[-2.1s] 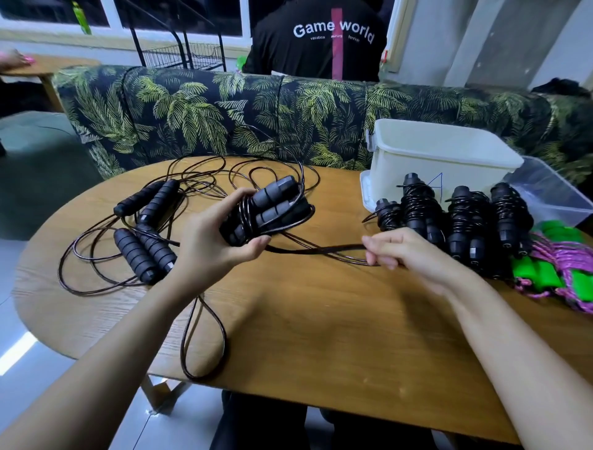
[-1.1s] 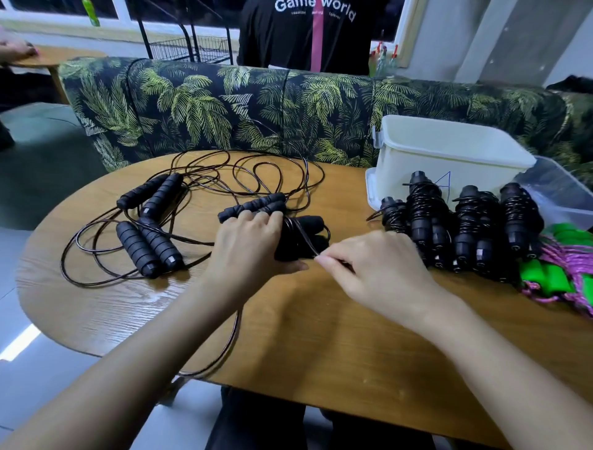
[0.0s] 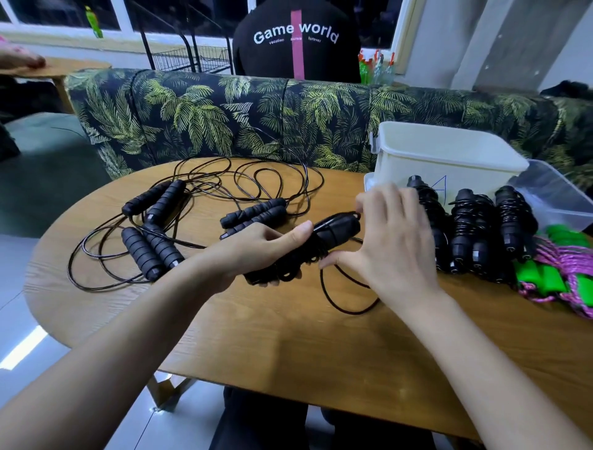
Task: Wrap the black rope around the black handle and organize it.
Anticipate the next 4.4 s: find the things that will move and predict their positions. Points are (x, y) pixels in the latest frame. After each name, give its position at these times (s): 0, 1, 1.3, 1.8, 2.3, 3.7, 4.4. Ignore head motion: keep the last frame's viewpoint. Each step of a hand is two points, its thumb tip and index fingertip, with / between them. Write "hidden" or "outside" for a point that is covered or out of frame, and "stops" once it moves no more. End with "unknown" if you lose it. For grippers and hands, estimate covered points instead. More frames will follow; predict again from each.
black jump rope with foam handles: (301, 249) (341, 224) (342, 216) (350, 218) (350, 227) (383, 258) (373, 217)
left hand: (312, 226)/(306, 268) (341, 252)/(339, 235) (329, 229)/(333, 224) (354, 231)/(342, 232) (339, 236)/(342, 232) (295, 247)/(274, 240) (357, 220)/(346, 202)
right hand: (315, 261)/(360, 211) (349, 231)/(347, 223) (351, 223)/(346, 218) (324, 250)/(353, 193) (338, 254)/(351, 208) (374, 285)/(376, 240) (367, 227)/(379, 189)

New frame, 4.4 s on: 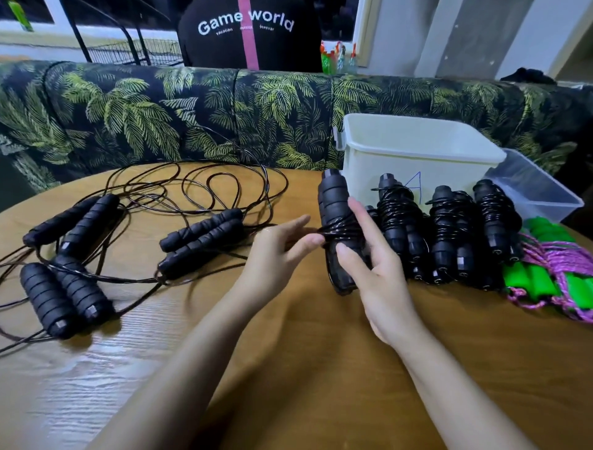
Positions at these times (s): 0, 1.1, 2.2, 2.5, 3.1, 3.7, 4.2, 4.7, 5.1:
black jump rope with foam handles: (341, 230) (324, 248) (334, 253) (328, 254) (315, 255) (316, 249) (331, 253) (338, 249) (354, 242)
left hand: (322, 235)/(309, 211) (303, 240)/(296, 221) (326, 257)/(307, 209) (329, 259)/(304, 207) (315, 249)/(297, 210) (313, 245)/(289, 208) (326, 257)/(306, 210) (331, 266)/(310, 208) (323, 278)/(318, 242)
right hand: (334, 246)/(346, 196) (336, 262)/(334, 224) (315, 273)/(348, 217) (315, 279)/(340, 220) (312, 275)/(335, 222) (334, 262)/(338, 224) (309, 281)/(356, 221) (317, 274)/(357, 219) (340, 270)/(374, 216)

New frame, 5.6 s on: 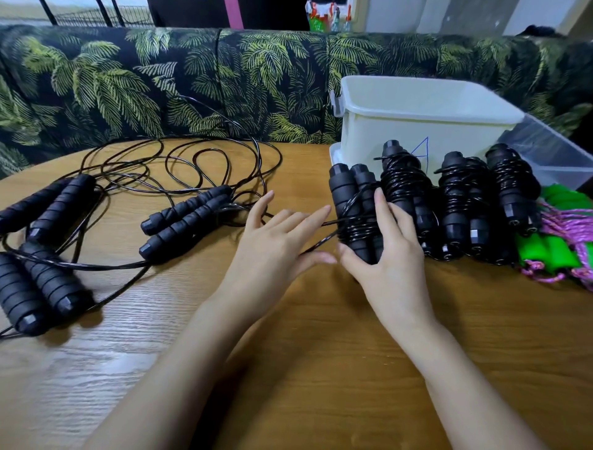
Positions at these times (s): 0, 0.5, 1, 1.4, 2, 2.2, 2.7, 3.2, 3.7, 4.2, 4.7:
black jump rope with foam handles: (357, 218) (325, 223) (327, 227) (327, 228) (316, 235) (317, 240) (328, 245) (369, 251) (355, 283) (351, 219) (322, 224)
left hand: (337, 247)/(323, 208) (305, 217)/(301, 183) (327, 221)/(303, 181) (310, 220)/(298, 184) (311, 220)/(289, 192) (312, 222)/(289, 198) (317, 233)/(308, 198) (332, 249)/(314, 248) (276, 264)/(248, 267) (326, 219)/(320, 228) (305, 203)/(315, 192)
right hand: (337, 246)/(377, 188) (315, 251)/(338, 195) (301, 261)/(347, 189) (320, 251)/(343, 189) (330, 241)/(330, 193) (302, 263)/(317, 203) (296, 276)/(327, 195) (347, 272)/(361, 208) (338, 301)/(349, 235) (330, 245)/(347, 182) (312, 246)/(320, 192)

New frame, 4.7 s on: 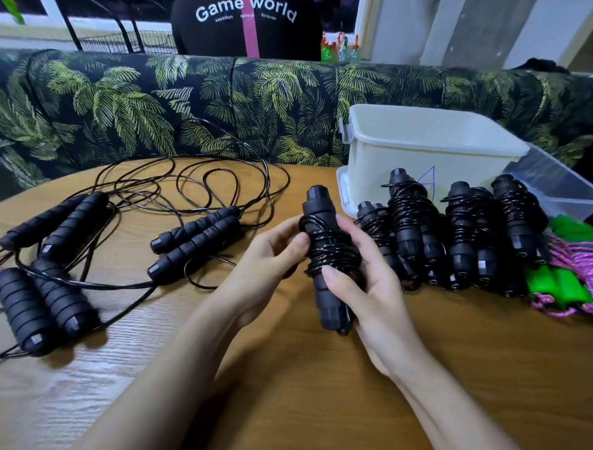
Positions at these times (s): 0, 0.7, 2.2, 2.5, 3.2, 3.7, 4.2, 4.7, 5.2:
black jump rope with foam handles: (330, 252) (332, 261) (349, 259) (339, 263) (327, 263) (330, 266) (325, 267) (327, 265) (329, 257)
left hand: (314, 231)/(323, 219) (318, 251)/(303, 217) (331, 267)/(320, 219) (318, 255)/(307, 218) (317, 252)/(307, 216) (317, 259)/(313, 220) (318, 253)/(300, 223) (317, 248)/(302, 219) (309, 247)/(296, 221)
right hand: (320, 275)/(329, 221) (316, 283)/(340, 220) (307, 296)/(362, 239) (306, 295)/(350, 240) (303, 297)/(338, 229) (305, 297)/(333, 229) (309, 298)/(334, 226) (321, 287)/(342, 223) (343, 267)/(347, 222)

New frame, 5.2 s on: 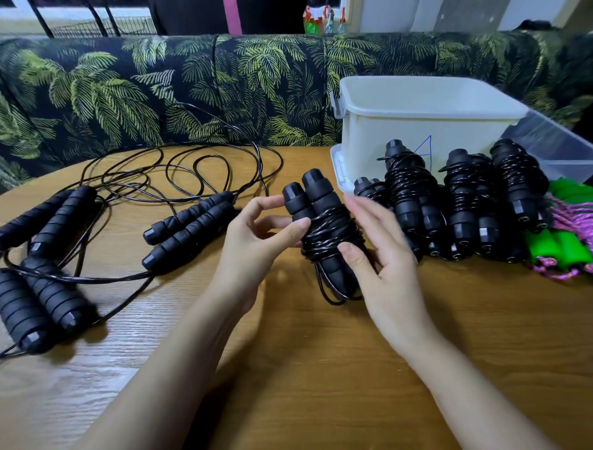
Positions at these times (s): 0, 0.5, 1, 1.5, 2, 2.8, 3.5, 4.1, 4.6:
black jump rope with foam handles: (328, 234) (334, 233) (334, 236) (323, 238) (331, 242) (343, 237) (325, 245) (331, 255) (330, 258)
left hand: (306, 224)/(292, 200) (323, 235)/(308, 204) (314, 231)/(301, 186) (318, 234)/(302, 192) (317, 226)/(305, 189) (305, 208)/(295, 235) (298, 216)/(282, 241) (308, 232)/(306, 209) (282, 238)/(302, 221)
right hand: (342, 243)/(344, 195) (325, 268)/(343, 201) (311, 268)/(335, 198) (296, 279)/(322, 198) (313, 261)/(325, 199) (328, 249)/(340, 191) (298, 282)/(310, 207) (314, 288)/(322, 229) (317, 295)/(314, 221)

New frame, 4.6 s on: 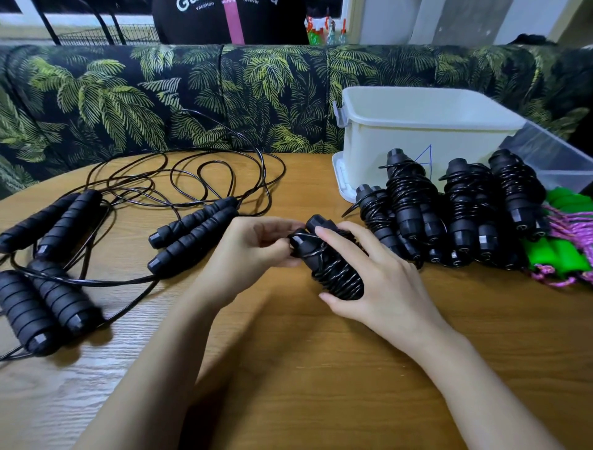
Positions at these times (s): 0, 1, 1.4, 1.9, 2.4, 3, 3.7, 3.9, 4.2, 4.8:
black jump rope with foam handles: (334, 264) (338, 259) (335, 251) (336, 247) (417, 254) outside outside outside outside outside
bundled black jump rope: (519, 192) (519, 192) (519, 192) (519, 192) (519, 192) (519, 192) (534, 188) (544, 192) (551, 189) outside
left hand: (286, 243)/(306, 227) (300, 240)/(318, 227) (306, 234)/(318, 223) (291, 224)/(302, 222) (394, 245)/(395, 231) (484, 221)/(489, 203) (520, 264)/(520, 216) (555, 303)/(522, 222) (549, 287)/(529, 216) (435, 243)/(449, 191)
right hand: (320, 300)/(319, 227) (324, 289)/(326, 230) (318, 275)/(330, 217) (314, 283)/(348, 208) (397, 254)/(425, 208) (575, 221)/outside (575, 220)/outside outside (592, 222)/outside (452, 253)/(459, 192)

